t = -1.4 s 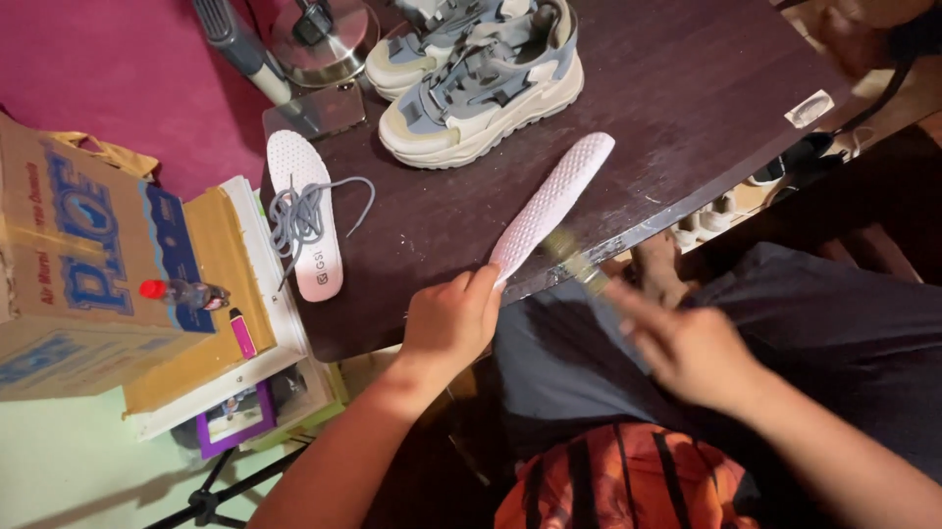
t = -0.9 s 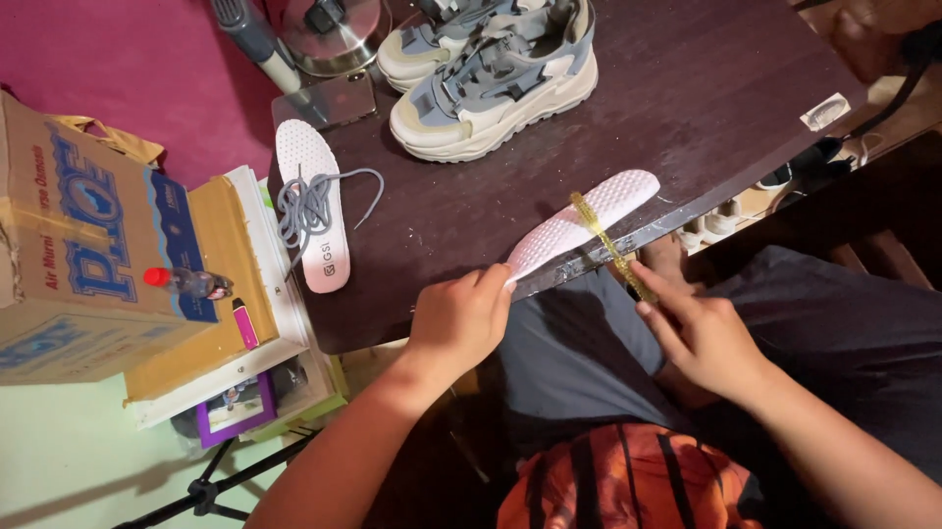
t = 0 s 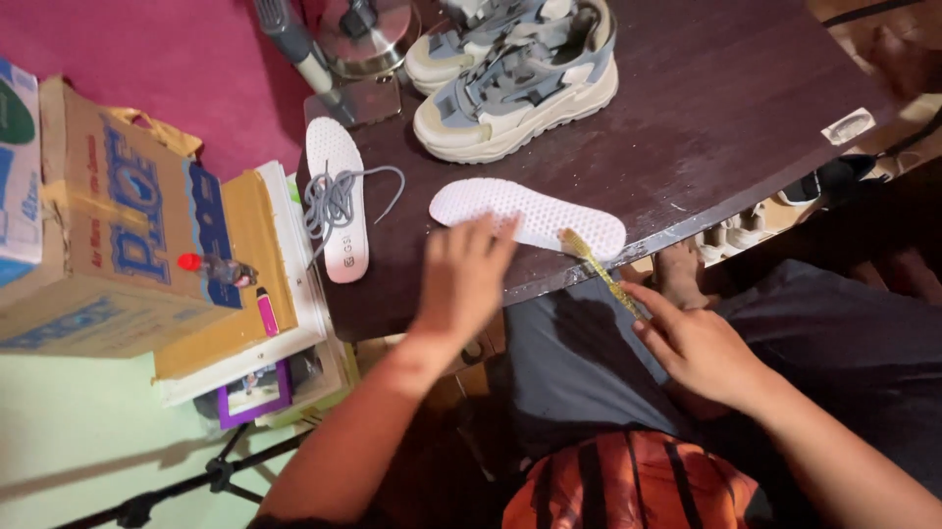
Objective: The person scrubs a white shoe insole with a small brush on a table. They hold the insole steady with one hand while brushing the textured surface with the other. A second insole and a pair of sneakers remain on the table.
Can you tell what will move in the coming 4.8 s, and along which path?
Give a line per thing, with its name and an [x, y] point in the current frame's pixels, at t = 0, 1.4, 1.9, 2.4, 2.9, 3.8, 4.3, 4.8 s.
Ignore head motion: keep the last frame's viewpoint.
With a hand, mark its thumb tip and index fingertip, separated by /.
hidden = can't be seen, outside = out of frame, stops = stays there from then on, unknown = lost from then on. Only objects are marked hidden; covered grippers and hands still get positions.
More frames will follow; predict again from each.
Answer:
small yellow brush: [614, 285] [640, 270] [638, 260] [651, 259] [649, 266] [627, 295] [637, 276] [649, 256]
left hand: [483, 254]/[516, 217] [551, 296]/[568, 258] [549, 296]/[566, 257] [547, 298]/[566, 259] [548, 298]/[566, 259] [547, 297]/[542, 248] stops
right hand: [640, 328]/[623, 285] [668, 303]/[647, 268] [663, 290]/[645, 252] [692, 303]/[664, 256] [694, 305]/[659, 263] [669, 332]/[633, 297] [677, 316]/[645, 272] [681, 294]/[658, 251]

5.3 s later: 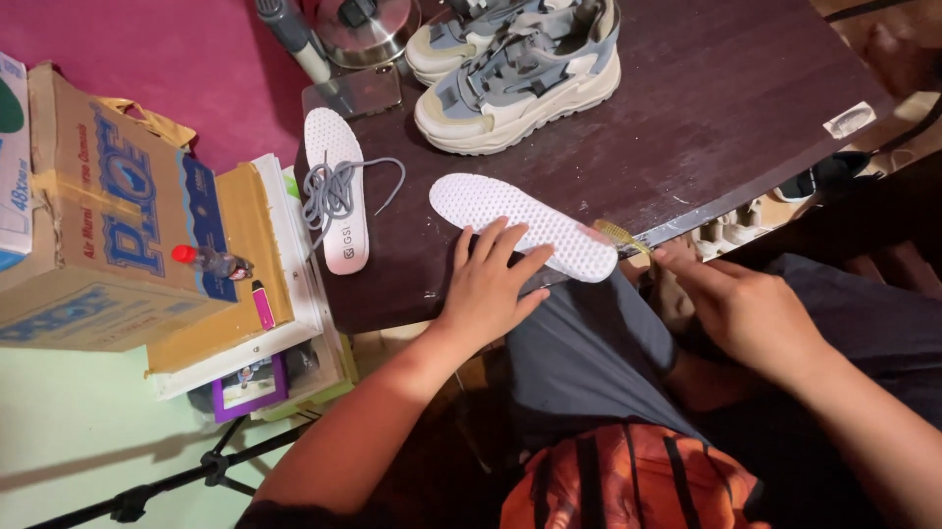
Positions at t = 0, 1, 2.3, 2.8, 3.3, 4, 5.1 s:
white textured insole: [524, 223] [530, 224] [542, 233] [543, 231] [546, 232] [549, 234] [554, 235]
small yellow brush: [652, 254] [625, 283] [659, 254] [635, 272] [631, 279] [644, 260] [665, 234]
right hand: [695, 296]/[663, 255] [663, 316]/[629, 282] [694, 282]/[671, 245] [690, 298]/[644, 269] [683, 302]/[638, 275] [693, 286]/[654, 255] [704, 269]/[679, 232]

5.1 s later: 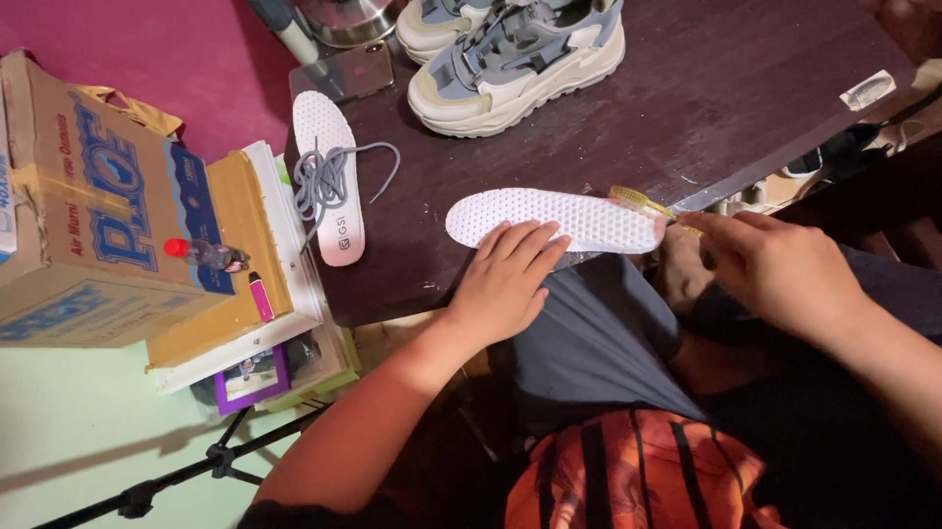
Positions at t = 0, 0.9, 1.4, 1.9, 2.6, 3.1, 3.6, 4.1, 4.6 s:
small yellow brush: [673, 216] [655, 247] [655, 247] [651, 249] [650, 255] [655, 242] [651, 244] stops
right hand: [714, 252]/[688, 214] [709, 277]/[681, 249] [704, 276]/[673, 243] [705, 279]/[680, 254] [700, 287]/[672, 260] [701, 277]/[676, 239] [708, 282]/[675, 244] [698, 279]/[662, 248] [695, 284]/[661, 248]

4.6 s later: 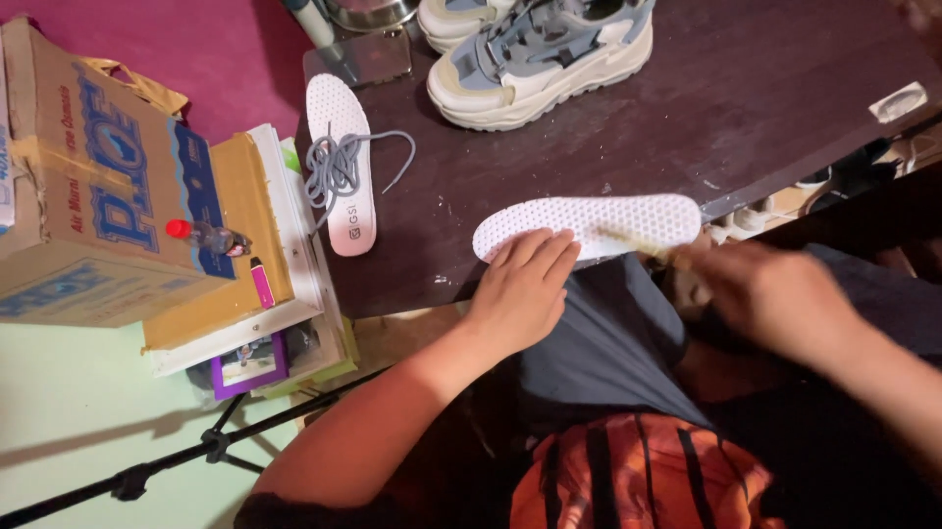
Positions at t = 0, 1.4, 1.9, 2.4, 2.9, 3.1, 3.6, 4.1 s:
white textured insole: [587, 226] [594, 222] [601, 228] [611, 215] stops
small yellow brush: [664, 253] [671, 228] [651, 255] [654, 249] [649, 265] [659, 261] [689, 214] [674, 222]
right hand: [712, 291]/[679, 253] [707, 261]/[689, 223] [694, 277]/[672, 246] [696, 278]/[669, 250] [706, 297]/[658, 271] [709, 284]/[671, 254] [729, 254]/[703, 210] [725, 260]/[696, 221]

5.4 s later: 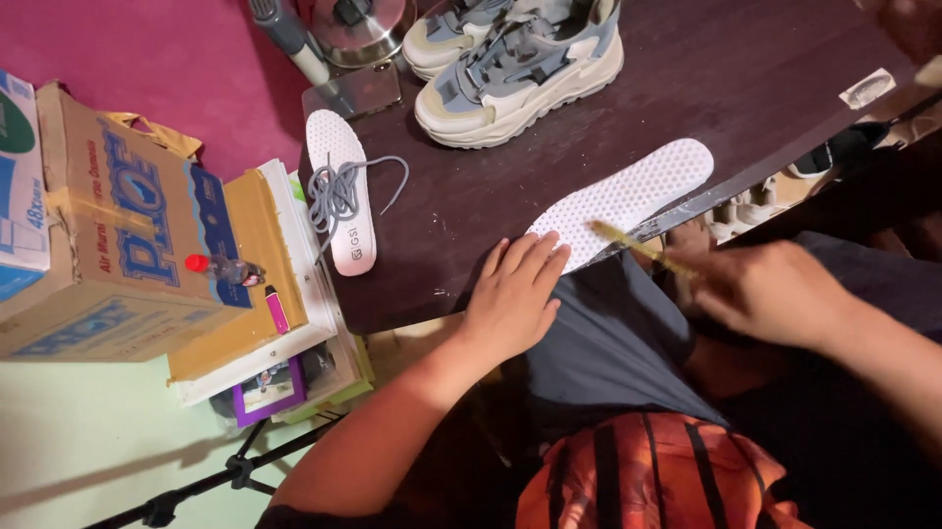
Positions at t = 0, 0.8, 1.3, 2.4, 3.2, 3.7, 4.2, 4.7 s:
white textured insole: [620, 201] [628, 212] [631, 215] [630, 225] [630, 219] stops
right hand: [707, 296]/[670, 253] [689, 262]/[658, 237] [699, 264]/[674, 245] [696, 281]/[656, 263] [691, 268]/[658, 240] [695, 279]/[646, 256] stops

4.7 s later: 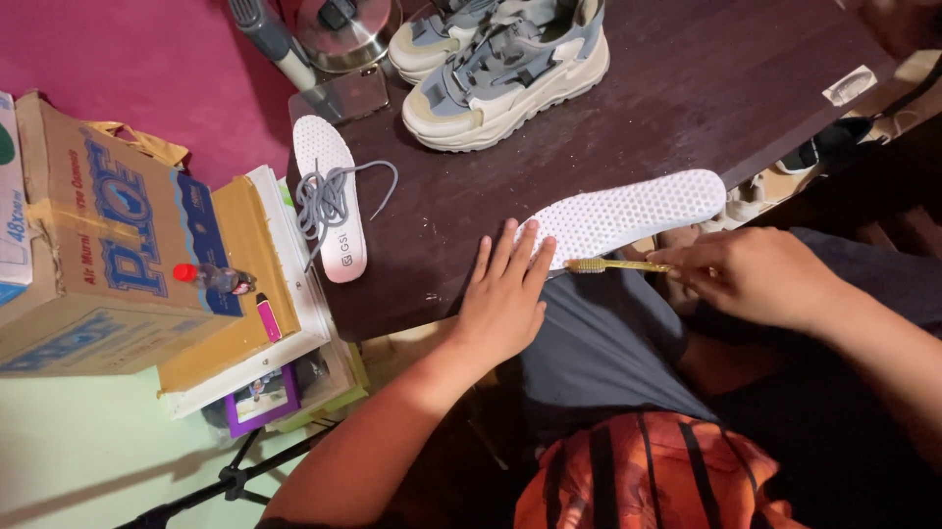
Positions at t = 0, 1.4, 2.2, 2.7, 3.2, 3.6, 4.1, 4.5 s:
small yellow brush: [637, 266] [622, 261] [636, 258] [646, 253] [638, 238] [626, 266] [634, 230] [626, 245]
right hand: [694, 275]/[645, 258] [658, 286]/[628, 251] [686, 276]/[645, 254] [701, 268]/[665, 245] [683, 259]/[657, 228] [667, 284]/[631, 260] [670, 258]/[649, 225] [658, 269]/[632, 239]

